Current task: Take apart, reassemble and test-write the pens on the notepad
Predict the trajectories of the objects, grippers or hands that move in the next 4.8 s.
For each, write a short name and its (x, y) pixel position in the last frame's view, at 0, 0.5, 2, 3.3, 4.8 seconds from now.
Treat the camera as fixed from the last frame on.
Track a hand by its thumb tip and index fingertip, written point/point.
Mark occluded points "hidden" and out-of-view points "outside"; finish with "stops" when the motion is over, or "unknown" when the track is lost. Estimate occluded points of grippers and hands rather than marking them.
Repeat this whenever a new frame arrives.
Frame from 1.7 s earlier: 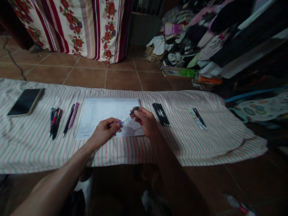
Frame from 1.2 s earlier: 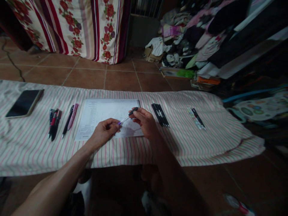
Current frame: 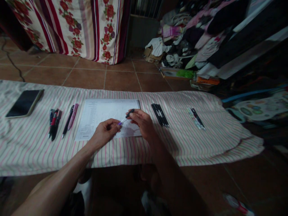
purple pen barrel: (119, 124) (118, 122) (110, 129) (112, 126) (116, 124)
black pen grip section: (130, 113) (125, 115) (116, 122) (122, 119) (120, 117)
left hand: (123, 126)/(121, 125) (122, 124)/(121, 123) (112, 130)/(111, 129) (115, 127)/(118, 126) (120, 126)/(119, 125)
right hand: (130, 114)/(129, 112) (124, 117)/(124, 115) (114, 125)/(114, 122) (118, 118)/(122, 123) (121, 116)/(118, 113)

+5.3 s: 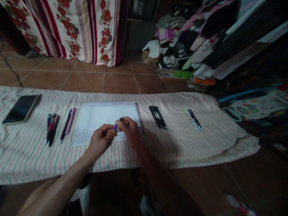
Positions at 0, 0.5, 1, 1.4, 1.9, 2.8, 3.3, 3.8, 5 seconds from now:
right hand: (116, 121)/(119, 123) (119, 120)/(116, 118) (119, 120)/(117, 117) (117, 123)/(118, 122) (118, 122)/(116, 120) stops

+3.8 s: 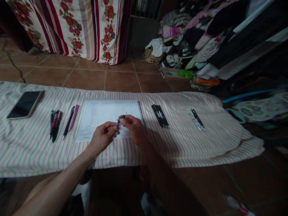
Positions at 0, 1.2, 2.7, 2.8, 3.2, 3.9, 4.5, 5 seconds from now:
small pen tip cone: hidden hidden (131, 119) (131, 118) (131, 112) (131, 114) (130, 115) (128, 115)
right hand: (120, 120)/(119, 119) (122, 119)/(119, 118) (131, 120)/(129, 118) (131, 120)/(129, 118) (133, 114)/(130, 111) (132, 113)/(131, 111) (131, 114)/(129, 112) (130, 115)/(128, 113)

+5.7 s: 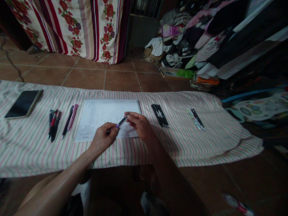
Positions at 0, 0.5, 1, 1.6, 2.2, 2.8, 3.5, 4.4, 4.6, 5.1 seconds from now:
small pen tip cone: (126, 116) (126, 117) (126, 118) (126, 118) (126, 117) (125, 113) (125, 112) (123, 112) (124, 113) (124, 114)
right hand: (127, 116)/(125, 114) (127, 116)/(125, 114) (126, 117)/(125, 115) (125, 118)/(125, 117) (125, 115)/(125, 119) (122, 119)/(120, 117) (121, 117)/(119, 116) (124, 115)/(121, 112) (125, 114)/(122, 111) (124, 114)/(122, 114)

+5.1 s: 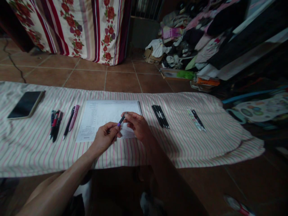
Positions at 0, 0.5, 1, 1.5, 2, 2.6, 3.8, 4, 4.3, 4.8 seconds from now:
black pen grip section: (122, 119) (122, 119) (122, 120) (122, 120) (123, 120) (123, 119) (126, 117) stops
small pen tip cone: (125, 115) (125, 115) (125, 115) (126, 114) (126, 116) (126, 115) (130, 113) stops
right hand: (125, 115)/(123, 115) (126, 114)/(123, 113) (125, 114)/(124, 115) (126, 114)/(123, 114) (125, 115)/(125, 117) (126, 115)/(124, 114) (129, 111)/(129, 114) (130, 112)/(129, 112) (131, 112)/(130, 111) (132, 112)/(131, 112)

